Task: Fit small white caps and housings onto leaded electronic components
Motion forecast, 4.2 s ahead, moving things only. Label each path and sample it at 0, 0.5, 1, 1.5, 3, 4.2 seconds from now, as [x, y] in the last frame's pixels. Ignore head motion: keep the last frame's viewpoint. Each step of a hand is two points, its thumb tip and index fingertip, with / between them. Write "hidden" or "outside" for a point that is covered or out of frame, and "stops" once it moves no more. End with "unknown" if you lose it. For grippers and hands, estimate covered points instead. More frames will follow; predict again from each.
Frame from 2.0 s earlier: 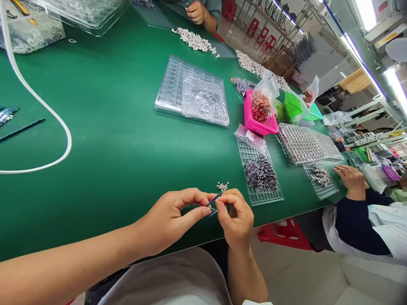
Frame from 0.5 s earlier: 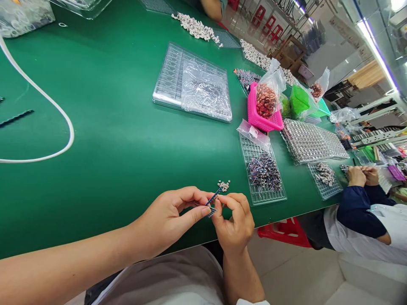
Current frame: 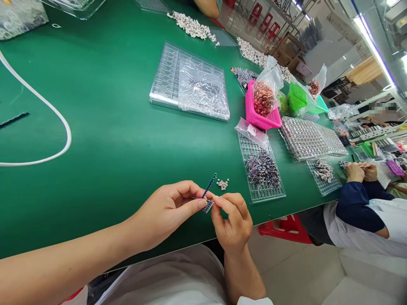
bunch of blue strips with leaded components: [205, 197] [212, 213] [214, 220] [207, 195] [208, 200] [205, 203]
small white cap: hidden [219, 199] [221, 198] [218, 203] [214, 204] [212, 205]
left hand: [209, 200]/[205, 205] [204, 214]/[210, 217] [204, 218]/[213, 222] [213, 199]/[206, 204] [211, 202]/[206, 209] [209, 203]/[202, 212]
right hand: [217, 202]/[214, 200] [220, 202]/[219, 203] [223, 202]/[222, 202] [220, 204]/[219, 207] [216, 206]/[216, 210] [214, 208]/[214, 211]

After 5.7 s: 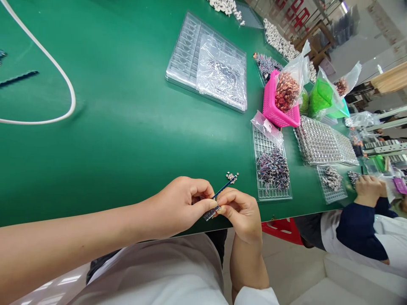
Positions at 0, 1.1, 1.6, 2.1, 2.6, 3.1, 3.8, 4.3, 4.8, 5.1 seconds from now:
bunch of blue strips with leaded components: [215, 202] [219, 193] [219, 206] [218, 193] [218, 191] [216, 190] [223, 196] stops
left hand: [218, 203]/[208, 213] [220, 197]/[215, 201] [221, 206]/[209, 217] [221, 194]/[212, 203] [222, 192]/[213, 199] [223, 191]/[214, 198] [221, 199]/[218, 204] [222, 202]/[219, 206] stops
right hand: [218, 207]/[217, 208] [223, 199]/[221, 199] [224, 212]/[222, 210] [269, 188]/[265, 187] [262, 178]/[257, 173] [243, 179]/[236, 177] [230, 197]/[227, 199] [231, 193]/[231, 194] stops

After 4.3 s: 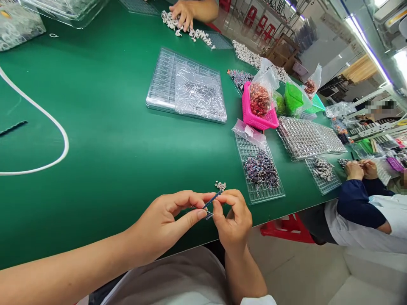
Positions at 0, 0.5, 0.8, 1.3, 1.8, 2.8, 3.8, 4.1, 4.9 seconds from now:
bunch of blue strips with leaded components: [208, 207] [207, 207] [207, 207] [205, 203] [209, 210] [211, 219] [206, 198] [207, 198] [205, 203]
left hand: [207, 211]/[205, 216] [207, 211]/[206, 215] [207, 210]/[207, 215] [208, 206]/[206, 212] [203, 212]/[208, 215] [206, 221]/[209, 225] [209, 201]/[205, 206] [210, 201]/[206, 205] [208, 205]/[203, 212]
right hand: [218, 201]/[217, 202] [216, 202]/[217, 201] [216, 201]/[216, 200] [215, 202]/[213, 201] [215, 203]/[214, 205] [222, 204]/[220, 202] [218, 207]/[217, 207] [216, 208]/[215, 207] [214, 210]/[214, 211]

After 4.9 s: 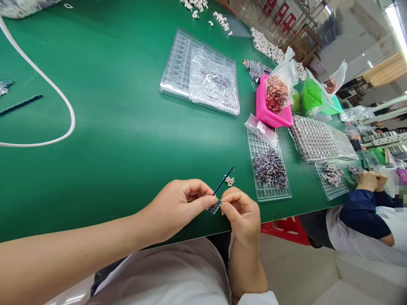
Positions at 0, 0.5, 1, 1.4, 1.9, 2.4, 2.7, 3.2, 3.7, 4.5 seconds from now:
bunch of blue strips with leaded components: [216, 197] [214, 199] [212, 201] [212, 202] [216, 194] [217, 202] [219, 210] [215, 193] [213, 187] [213, 187]
left hand: [219, 198]/[213, 205] [217, 201]/[211, 208] [214, 202]/[209, 211] [215, 203]/[209, 213] [216, 196]/[214, 202] [219, 204]/[213, 212] [221, 211]/[213, 221] [216, 195]/[210, 202] [218, 190]/[211, 196] [216, 189]/[211, 196]
right hand: [223, 204]/[223, 205] [219, 207]/[219, 206] [215, 206]/[215, 207] [214, 206]/[215, 209] [221, 197]/[218, 199] [222, 207]/[221, 206] [223, 215]/[221, 214] [282, 167]/[277, 165] [236, 185]/[230, 181] [229, 176]/[225, 176]

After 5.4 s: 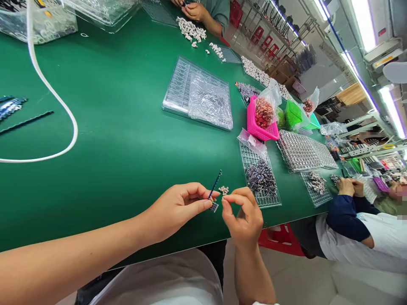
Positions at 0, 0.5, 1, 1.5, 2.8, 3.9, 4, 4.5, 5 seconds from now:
bunch of blue strips with leaded components: [212, 198] [216, 205] [216, 208] [214, 207] [212, 197] [210, 201] [210, 201] [210, 207] [209, 209]
small white cap: [223, 197] [223, 198] hidden hidden [219, 204] [215, 206] hidden hidden hidden
left hand: [217, 202]/[208, 207] [216, 209]/[213, 214] [214, 211]/[213, 215] [214, 210]/[213, 215] [217, 200]/[212, 206] [214, 203]/[209, 211] [214, 204]/[208, 212] [213, 208]/[207, 218] [212, 209]/[205, 220]
right hand: [226, 200]/[224, 201] [225, 202]/[225, 201] [224, 203]/[223, 204] [223, 203]/[224, 201] [220, 207]/[220, 206] [217, 209]/[216, 209] [216, 210]/[215, 210] [214, 214]/[213, 215] [212, 215]/[212, 218]

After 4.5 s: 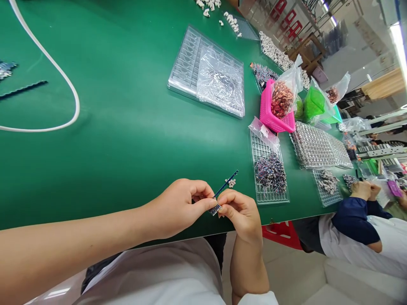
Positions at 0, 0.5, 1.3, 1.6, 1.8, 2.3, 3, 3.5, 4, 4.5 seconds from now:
bunch of blue strips with leaded components: [216, 199] [215, 202] [218, 195] [220, 197] [217, 201] [220, 201] [217, 187] [217, 184] [219, 188] [220, 190]
left hand: [219, 201]/[212, 210] [218, 202]/[210, 212] [217, 196]/[216, 202] [219, 198]/[218, 201] [217, 201]/[212, 209] [221, 203]/[213, 210] [220, 190]/[214, 196] [220, 188]/[213, 193] [223, 193]/[214, 200] [223, 196]/[214, 201]
right hand: [219, 207]/[218, 207] [218, 208]/[217, 210] [222, 201]/[220, 201] [224, 203]/[222, 204] [223, 207]/[221, 207] [243, 202]/[239, 204] [240, 187]/[236, 184] [229, 181]/[226, 184] [226, 195]/[224, 192] [227, 195]/[230, 195]

